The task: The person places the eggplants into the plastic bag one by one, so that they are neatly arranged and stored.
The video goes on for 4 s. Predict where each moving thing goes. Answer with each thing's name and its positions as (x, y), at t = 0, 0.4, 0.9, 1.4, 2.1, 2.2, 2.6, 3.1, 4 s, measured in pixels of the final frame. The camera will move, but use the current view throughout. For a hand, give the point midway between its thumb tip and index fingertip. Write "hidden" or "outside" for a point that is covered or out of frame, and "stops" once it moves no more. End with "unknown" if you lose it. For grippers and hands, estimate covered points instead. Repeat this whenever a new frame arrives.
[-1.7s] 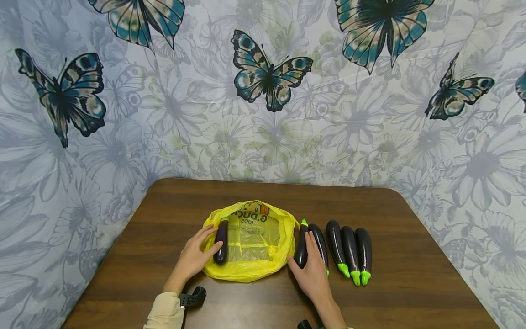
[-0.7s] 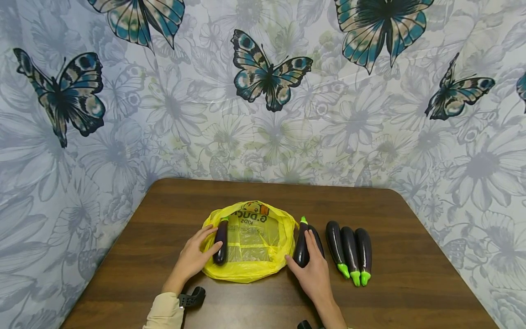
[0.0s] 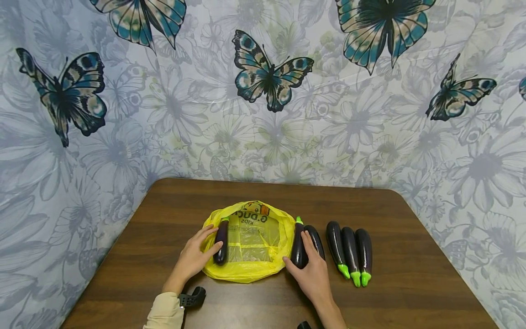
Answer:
dark purple eggplant with green stem: (298, 244) (297, 244) (293, 246) (289, 247) (287, 248) (287, 248) (286, 248) (283, 248) (280, 248)
right hand: (294, 246) (291, 246) (286, 248) (284, 249) unknown

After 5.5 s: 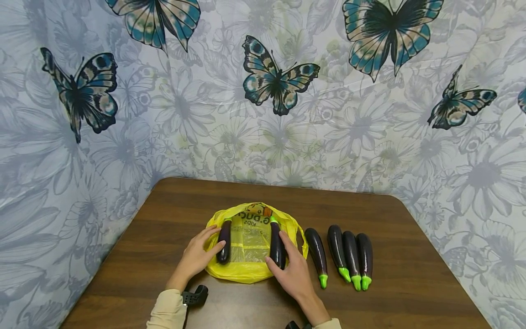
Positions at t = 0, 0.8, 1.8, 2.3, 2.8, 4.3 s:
dark purple eggplant with green stem: (277, 245) (272, 244) (264, 243) (260, 243) (257, 243) (246, 243)
right hand: (272, 246) (267, 245) (259, 245) (254, 244) (250, 243) (240, 245)

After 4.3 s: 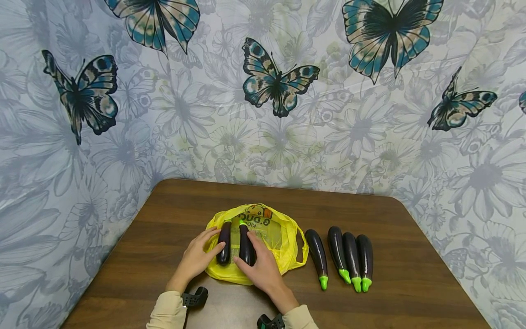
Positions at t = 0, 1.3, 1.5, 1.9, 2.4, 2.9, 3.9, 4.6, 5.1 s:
dark purple eggplant with green stem: (246, 245) (238, 245) (238, 245) (236, 247) (235, 248) (236, 246) stops
right hand: (239, 246) (231, 246) (231, 247) (228, 252) (231, 254) (232, 251) (234, 250) (236, 251) (240, 250)

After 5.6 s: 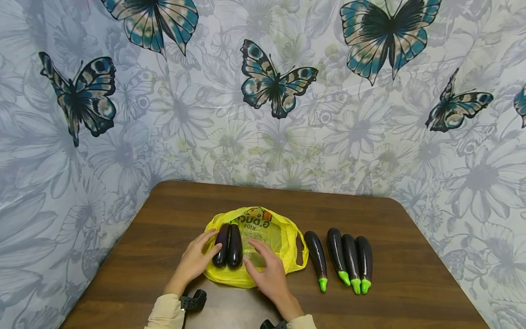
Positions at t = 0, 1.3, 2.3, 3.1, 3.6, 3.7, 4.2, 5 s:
right hand: (245, 251) (267, 253) (268, 253) (270, 252) (270, 252) (270, 252) (273, 251) (281, 248)

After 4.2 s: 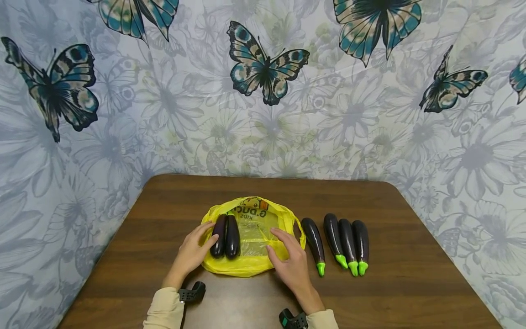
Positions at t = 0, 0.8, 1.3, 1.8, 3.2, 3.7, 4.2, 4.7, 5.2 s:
right hand: (269, 241) (277, 238) (282, 236) (287, 234) (302, 230) (306, 231) (308, 231) (311, 231) (312, 232)

